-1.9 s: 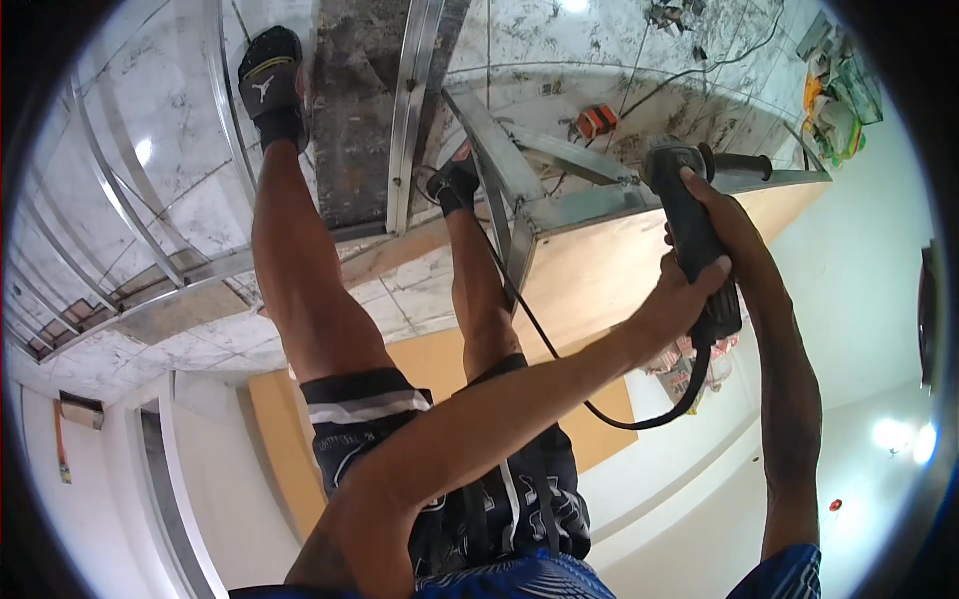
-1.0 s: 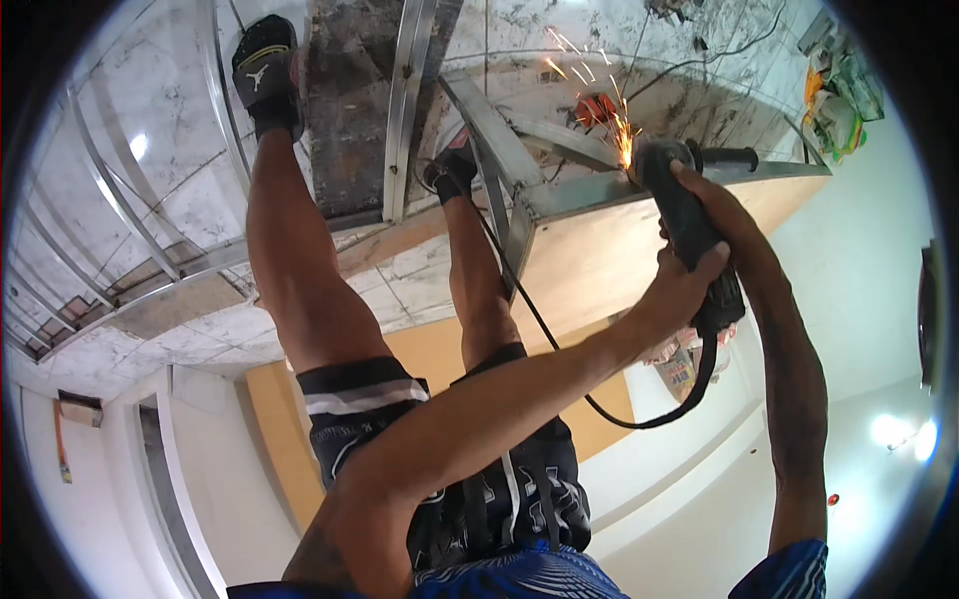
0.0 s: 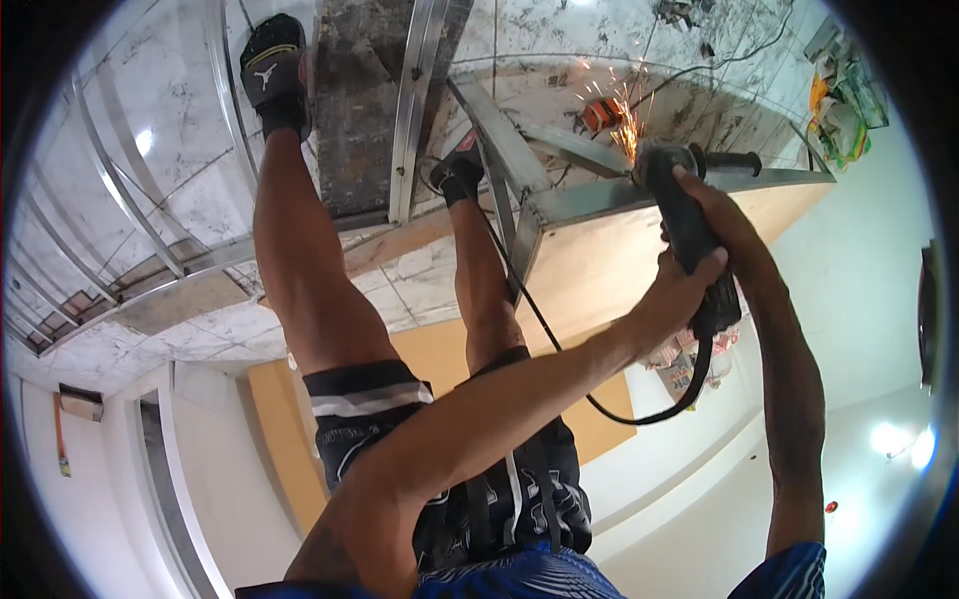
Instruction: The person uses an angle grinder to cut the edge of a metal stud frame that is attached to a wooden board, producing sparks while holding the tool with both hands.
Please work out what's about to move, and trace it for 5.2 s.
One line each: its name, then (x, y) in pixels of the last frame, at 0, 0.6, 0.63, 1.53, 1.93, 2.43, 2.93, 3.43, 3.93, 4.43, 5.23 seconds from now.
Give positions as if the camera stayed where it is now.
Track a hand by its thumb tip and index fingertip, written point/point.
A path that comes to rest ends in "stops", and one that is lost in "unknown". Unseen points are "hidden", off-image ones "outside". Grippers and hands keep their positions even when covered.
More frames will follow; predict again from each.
black corded angle grinder: (686, 226) (708, 229) (708, 229) (698, 223) (695, 222) (619, 160) (591, 160) stops
left hand: (723, 249)/(713, 256) (740, 257)/(722, 263) (739, 256)/(722, 264) (731, 241)/(724, 256) (728, 245)/(725, 254) (661, 175)/(662, 194) (634, 170)/(636, 187) (632, 173)/(631, 184) (628, 176)/(618, 174) stops
right hand: (679, 165)/(670, 207) (707, 169)/(694, 211) (704, 171)/(692, 211) (689, 169)/(680, 211) (683, 163)/(679, 207) (596, 105)/(592, 142) (562, 109)/(567, 145) (562, 110)/(567, 147) (561, 118)/(570, 152) (561, 115)/(569, 150) (558, 109)/(563, 142)

